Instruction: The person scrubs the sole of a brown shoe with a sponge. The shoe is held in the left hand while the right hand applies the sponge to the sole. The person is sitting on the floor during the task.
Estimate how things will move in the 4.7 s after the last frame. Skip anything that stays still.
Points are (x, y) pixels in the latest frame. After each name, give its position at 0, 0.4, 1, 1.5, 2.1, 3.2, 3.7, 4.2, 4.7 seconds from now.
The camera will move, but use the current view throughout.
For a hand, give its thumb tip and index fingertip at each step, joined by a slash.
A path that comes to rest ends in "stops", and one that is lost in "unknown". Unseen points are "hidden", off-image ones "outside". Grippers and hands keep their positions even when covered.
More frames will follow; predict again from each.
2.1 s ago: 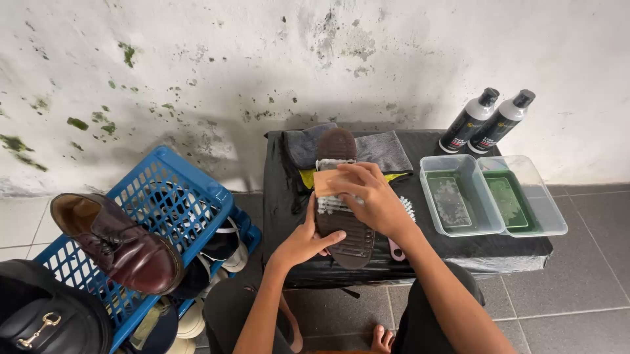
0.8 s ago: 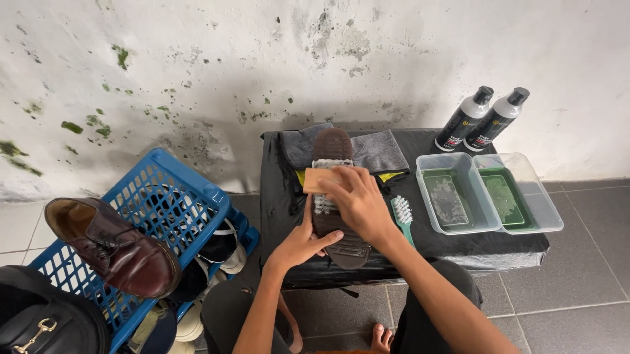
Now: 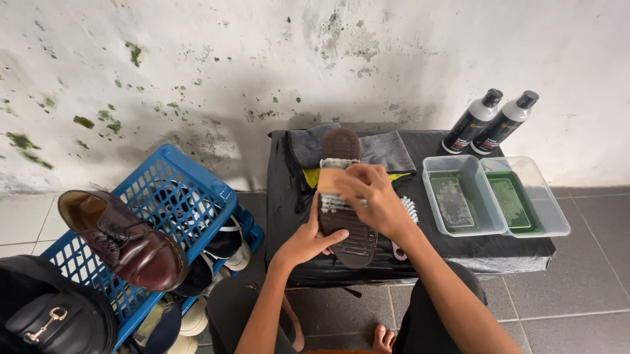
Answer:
wooden scrub brush: (341, 182) (342, 188) (343, 178) (345, 175) (343, 176) (344, 177) (342, 179) (353, 170) (345, 177)
left hand: (350, 236)/(320, 190) (349, 236)/(317, 189) (347, 237)/(315, 190) (347, 237)/(315, 189) (345, 223)/(351, 213) (426, 253)/(422, 246) (406, 246)/(412, 224) (301, 205)/(304, 208) (343, 224)/(292, 193)
right hand: (343, 196)/(336, 181) (346, 203)/(340, 191) (349, 200)/(340, 182) (352, 192)/(343, 177) (346, 192)/(346, 181) (351, 196)/(342, 179) (344, 198)/(349, 183) (354, 183)/(354, 178) (350, 194)/(347, 186)

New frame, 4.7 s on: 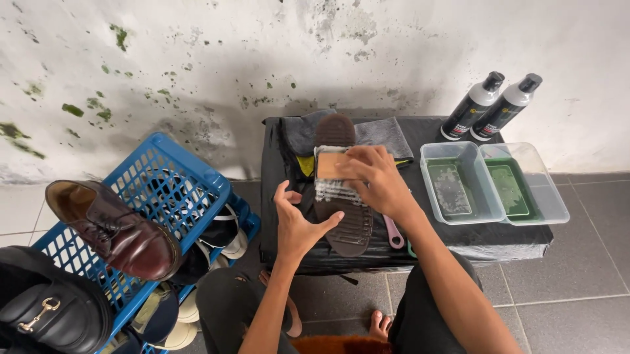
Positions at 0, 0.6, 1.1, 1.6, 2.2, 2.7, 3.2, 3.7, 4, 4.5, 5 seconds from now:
left hand: (339, 214)/(286, 183) (343, 217)/(316, 208) stops
right hand: (346, 184)/(343, 175) (349, 188)/(349, 177) (349, 181)/(347, 175) (345, 180)/(348, 171) (352, 181)/(347, 175) (340, 191)/(338, 182) (340, 191)/(339, 189) (343, 181)/(339, 172) stops

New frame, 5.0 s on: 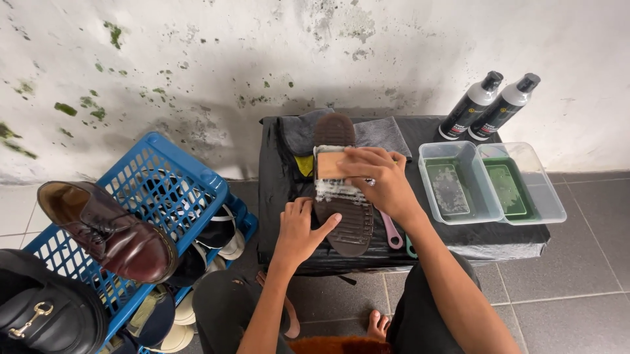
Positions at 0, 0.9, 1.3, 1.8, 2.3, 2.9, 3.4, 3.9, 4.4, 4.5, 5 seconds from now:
wooden scrub brush: (342, 165) (337, 167) (336, 172) (340, 165) (335, 179) (335, 168) (333, 175) (338, 164) (337, 173) (336, 171) (334, 166)
right hand: (347, 181)/(338, 170) (348, 184)/(332, 170) (348, 188)/(334, 174) (351, 184)/(339, 169) (347, 197)/(336, 182) (348, 182)/(339, 170) (342, 193)/(339, 175) (349, 181)/(344, 171) (349, 191)/(343, 178) (344, 189)/(338, 174) (347, 181)/(323, 169)

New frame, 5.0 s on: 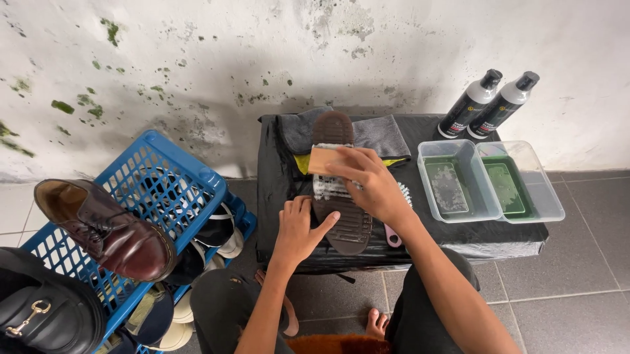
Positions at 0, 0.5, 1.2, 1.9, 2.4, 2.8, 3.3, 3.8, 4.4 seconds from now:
right hand: (348, 178)/(324, 166) (348, 181)/(325, 172) (348, 184)/(333, 172) (351, 180)/(336, 167) (347, 192)/(333, 181) (346, 192)/(334, 177) (347, 183)/(343, 170) (345, 192)/(340, 176) (345, 184)/(340, 173)

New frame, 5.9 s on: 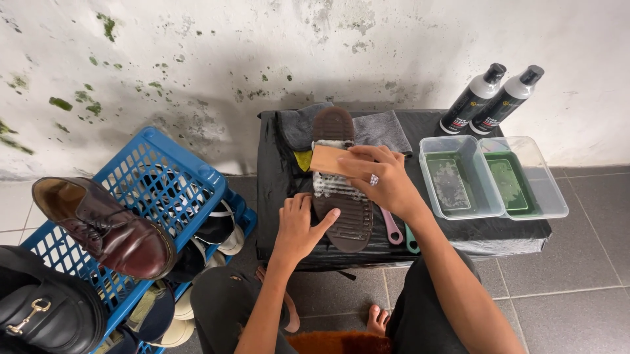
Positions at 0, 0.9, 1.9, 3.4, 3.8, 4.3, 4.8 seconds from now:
wooden scrub brush: (338, 162) (335, 159) (336, 174) (344, 159) (340, 169) (349, 160) (348, 176)
right hand: (349, 182)/(341, 165) (347, 177)/(335, 164) (350, 189)/(343, 182) (347, 177)/(347, 163) (346, 185)/(341, 172) (354, 178)/(351, 169) (356, 193)/(352, 178)

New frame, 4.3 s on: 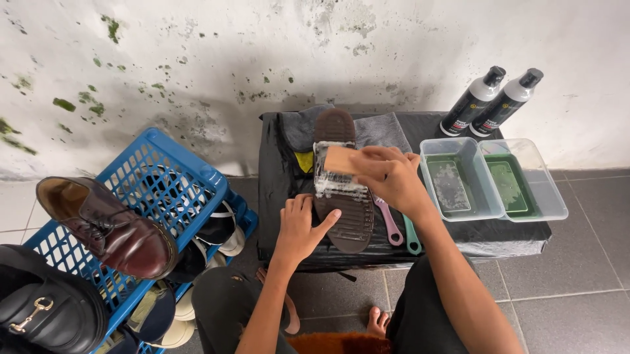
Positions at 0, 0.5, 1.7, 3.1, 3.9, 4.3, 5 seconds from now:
wooden scrub brush: (350, 162) (350, 178) (345, 165) (342, 152) (333, 171) (333, 163) (360, 149)
left hand: (339, 215)/(316, 202) (338, 214)/(314, 202) (338, 214)/(314, 202) (334, 207)/(305, 180) (342, 214)/(312, 184) (343, 216)/(315, 181) (345, 217)/(315, 180)
right hand: (355, 180)/(353, 171) (357, 195)/(354, 180) (349, 180)/(350, 165) (347, 169)/(341, 155) (337, 187)/(333, 172) (338, 174)/(332, 165) (364, 164)/(358, 157)

